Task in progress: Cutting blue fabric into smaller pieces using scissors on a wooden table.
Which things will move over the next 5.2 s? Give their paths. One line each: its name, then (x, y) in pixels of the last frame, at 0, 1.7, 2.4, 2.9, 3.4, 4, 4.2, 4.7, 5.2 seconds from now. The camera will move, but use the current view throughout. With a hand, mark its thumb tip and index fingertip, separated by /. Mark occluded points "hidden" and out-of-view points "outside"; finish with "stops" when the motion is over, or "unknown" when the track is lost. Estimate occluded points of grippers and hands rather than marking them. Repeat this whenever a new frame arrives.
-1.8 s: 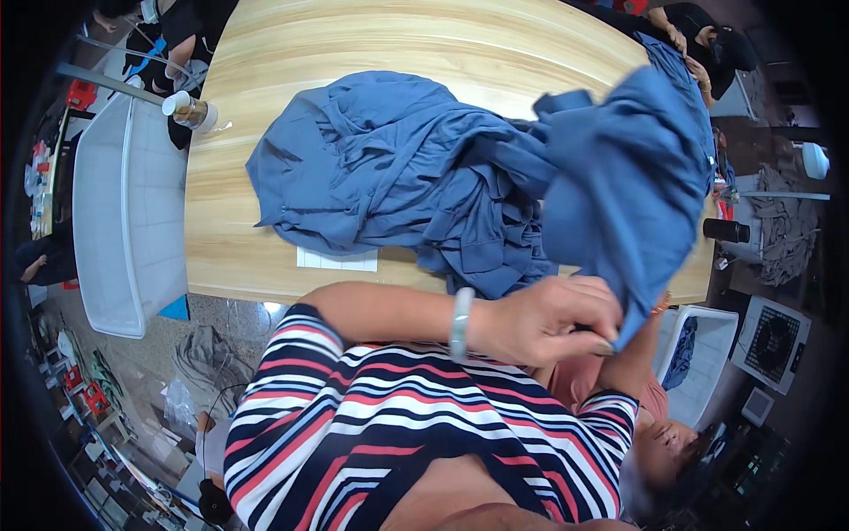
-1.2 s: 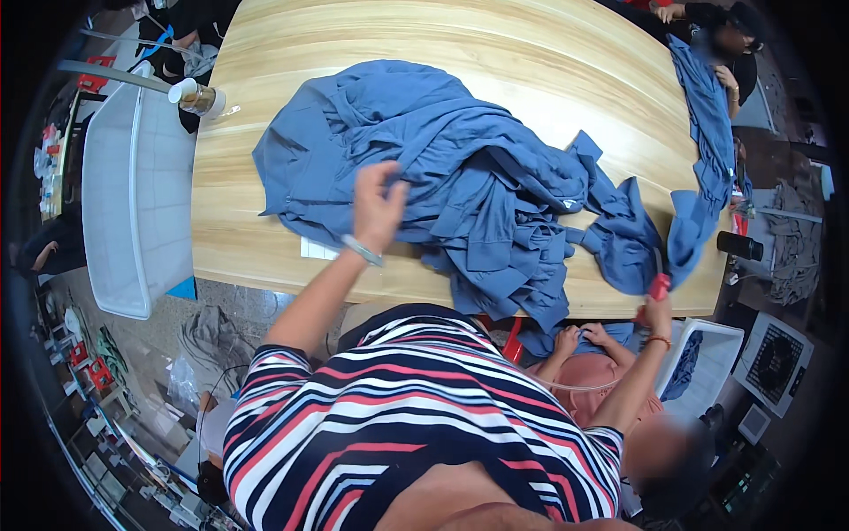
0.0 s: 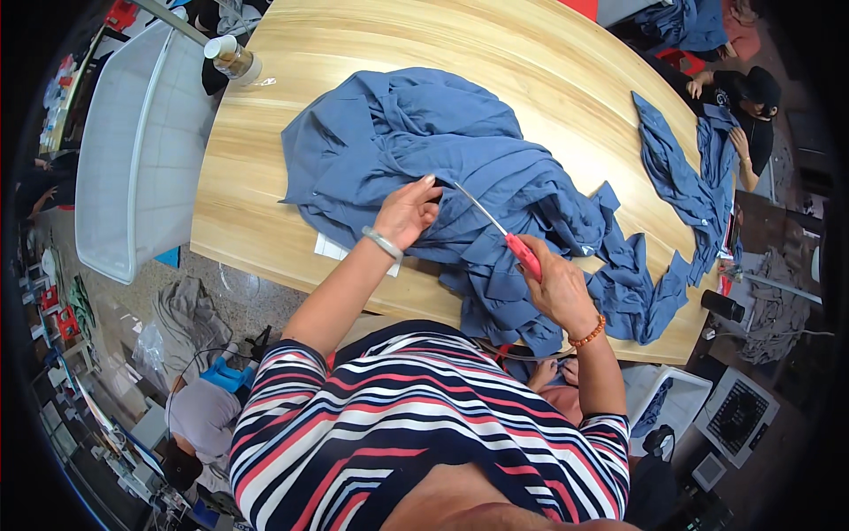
red-handled tool with long metal tip: (519, 250) hidden (459, 248) (412, 243) (454, 236) (438, 246) (426, 234) (444, 233) (445, 252)
blue collared shirt: (478, 186) (645, 247) (639, 268) stops
left hand: (430, 179)/(435, 185) (589, 357)/(598, 349) (357, 202)/(352, 188) (353, 216)/(358, 213) (384, 202)/(383, 206) (365, 197)/(369, 199) (363, 186)/(367, 192) (366, 197)/(372, 204) (376, 205)/(376, 210)
right hand: (524, 269)/(525, 240) (669, 339)/(679, 335) (474, 266)/(468, 236) (424, 260)/(420, 234) (461, 254)/(457, 225) (446, 260)/(444, 236) (436, 254)/(435, 231) (450, 250)/(450, 231) (457, 272)/(462, 255)

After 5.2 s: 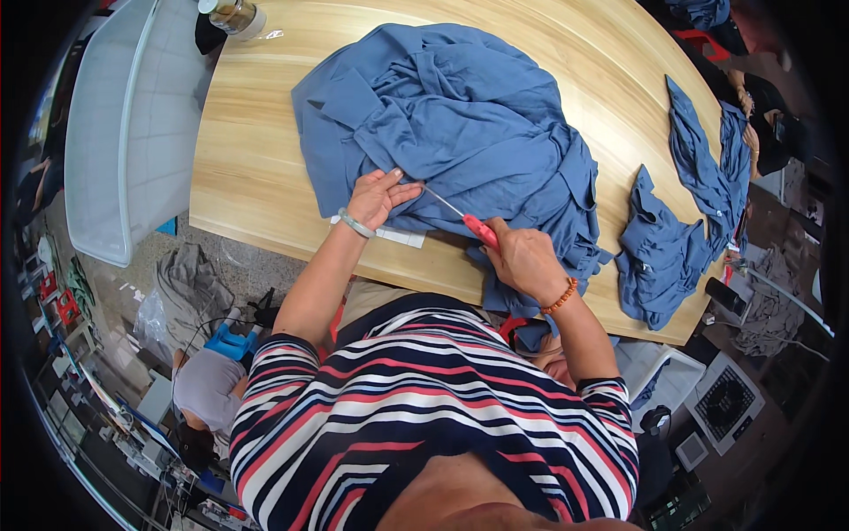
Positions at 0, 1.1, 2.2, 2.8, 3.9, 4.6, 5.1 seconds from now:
red-handled tool with long metal tip: (476, 227) (453, 239) (603, 248) (507, 212) (494, 206) (479, 170) (475, 177)
blue collared shirt: (448, 137) (467, 138) (661, 258) stops
blue collared shirt: hidden hidden (455, 142) (450, 136) (452, 131) (447, 126) (448, 123)
left hand: (398, 170)/(398, 176) (369, 157)/(386, 157) (381, 179)/(379, 168) (428, 147)/(422, 147) (420, 127)/(410, 128) (403, 108)/(403, 110) (405, 111)/(407, 118)
right hand: (488, 248)/(494, 231) (471, 254)/(473, 238) (598, 264)/(610, 242) (515, 233)/(514, 203) (500, 225)/(504, 204) (485, 192)/(489, 168) (482, 195)/(485, 176)

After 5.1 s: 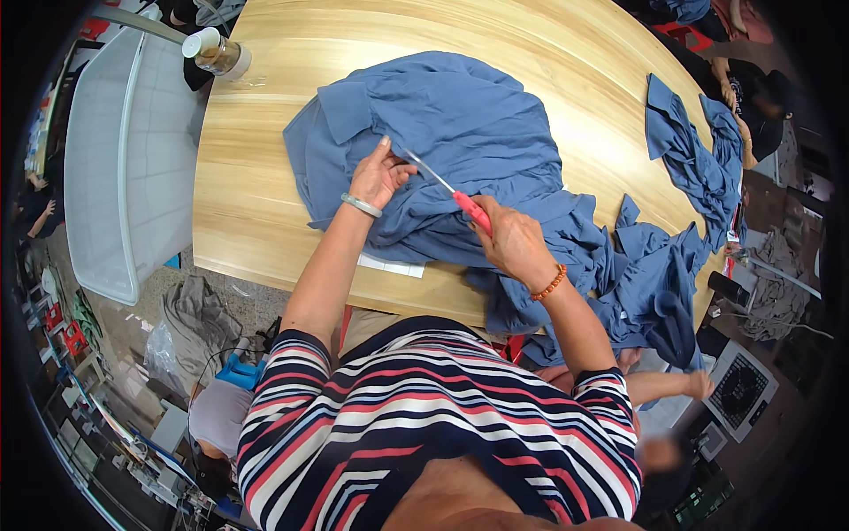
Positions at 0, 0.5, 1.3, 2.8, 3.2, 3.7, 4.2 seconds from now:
red-handled tool with long metal tip: (468, 207) (480, 227) (653, 331) (454, 262) (462, 268) (491, 262) (511, 248)
blue collared shirt: (438, 153) (440, 156) (615, 215) (654, 268) stops
blue collared shirt: hidden hidden (425, 179) (432, 174) (439, 174) (451, 172) (452, 165)
left hand: (395, 144)/(398, 150) (410, 156)/(406, 164) (600, 387)/(595, 376) (389, 201)/(392, 199) (380, 214)/(376, 200) (420, 198)/(420, 170) (424, 153)/(425, 156)
right hand: (476, 225)/(478, 205) (491, 246)/(496, 227) (620, 269)/(625, 258) (466, 282)/(466, 257) (472, 282)/(472, 257) (496, 278)/(498, 257) (514, 266)/(517, 243)

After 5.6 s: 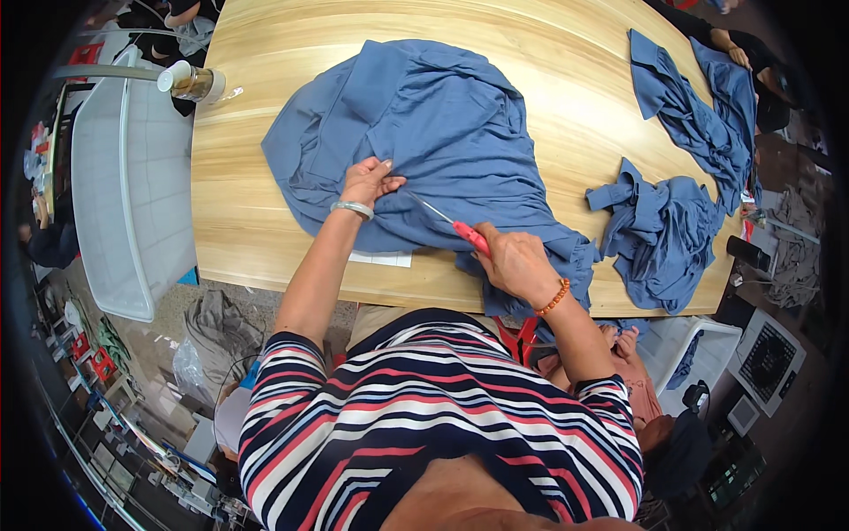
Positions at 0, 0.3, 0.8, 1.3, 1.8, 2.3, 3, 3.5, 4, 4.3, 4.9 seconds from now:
red-handled tool with long metal tip: (467, 234) (466, 241) (492, 236) (520, 229) (425, 216) (437, 223) (386, 249) (573, 256) (663, 262) (600, 240) (488, 220)
blue collared shirt: (424, 153) (440, 144) (642, 225) (641, 234) (641, 234) (641, 234) (641, 234) (641, 234) hidden hidden hidden
blue collared shirt: hidden hidden (399, 154) (396, 151) (399, 149) (399, 154) (400, 156) (438, 211) (638, 223) (642, 229) (642, 229)
blue collared shirt: hidden hidden hidden hidden hidden hidden hidden (333, 102) (333, 102) (417, 149) (375, 187)
left hand: (391, 161)/(389, 168) (460, 204)/(461, 203) (533, 276)/(531, 273) (359, 139)/(352, 134) (363, 143)/(366, 139) (339, 206)/(334, 193) (340, 188)/(337, 190) (452, 392)/(457, 380) (487, 219)/(484, 205) (385, 187)/(383, 168) (332, 157)/(327, 146)
right hand: (480, 250)/(481, 231) (480, 255)/(479, 236) (669, 281)/(675, 278) (521, 247)/(522, 215) (438, 232)/(436, 209) (446, 237)/(445, 216) (407, 260)/(402, 237) (452, 252)/(449, 230) (652, 264)/(654, 265) (590, 254)/(601, 232) (496, 234)/(492, 209)

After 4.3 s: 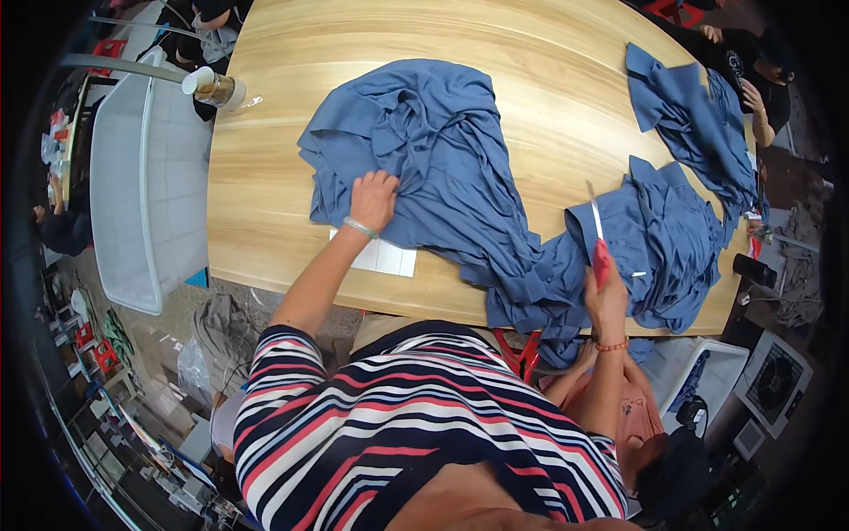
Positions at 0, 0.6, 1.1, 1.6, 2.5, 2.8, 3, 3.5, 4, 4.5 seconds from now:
red-handled tool with long metal tip: (601, 256) (490, 232) (472, 226) (435, 210) (465, 223) (453, 251) (458, 253) (452, 257) (454, 253) (494, 265)
blue collared shirt: (424, 159) (385, 193) (376, 189) (376, 193) (383, 192) (389, 192) (390, 195) (395, 195) (389, 196) (400, 197)
left hand: (395, 198)/(395, 179) (347, 166)/(343, 155) (346, 194)/(349, 192) (368, 171)/(369, 175) (392, 199)/(389, 198) (386, 199)/(388, 199) (390, 201)/(390, 201) (391, 209)/(394, 209) (376, 205)/(380, 203) (420, 214)/(432, 215)
right hand: (590, 270)/(603, 249) (497, 246)/(495, 221) (480, 238)/(473, 212) (442, 227)/(444, 203) (467, 239)/(470, 218) (465, 268)/(465, 247) (467, 271)/(468, 250) (460, 271)/(466, 253) (463, 271)/(467, 252) (504, 279)/(508, 266)

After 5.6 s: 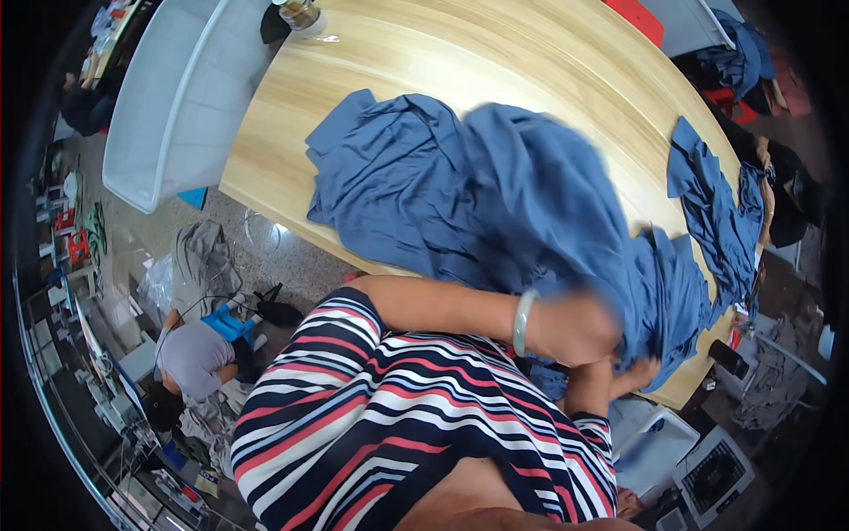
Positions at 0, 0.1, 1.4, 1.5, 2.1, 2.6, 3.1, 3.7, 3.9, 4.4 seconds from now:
red-handled tool with long metal tip: hidden hidden (621, 240) (619, 245) (504, 196) (498, 180) (487, 179) (444, 182) (524, 160) (505, 259)
blue collared shirt: (550, 206) (605, 222) (655, 293) stops
blue collared shirt: (391, 186) (391, 186) (477, 182) (484, 180) (478, 173) (478, 173) (478, 173) (478, 173) (474, 179) (426, 210)
left hand: (607, 360)/(602, 348) (601, 359)/(606, 355) (330, 69)/(326, 60) (388, 95)/(381, 76) (459, 161)/(469, 129) (460, 163)/(473, 130) (439, 180)/(437, 142) (435, 180)/(438, 147) (422, 151)/(424, 116) (422, 158)/(428, 136)
right hand: (568, 349)/(574, 338) (621, 304)/(629, 298) (606, 251)/(615, 241) (605, 252)/(614, 244) (504, 215)/(515, 206) (498, 197)/(511, 191) (490, 198)/(502, 185) (451, 201)/(464, 193) (516, 175)/(528, 165) (497, 275)/(500, 273)

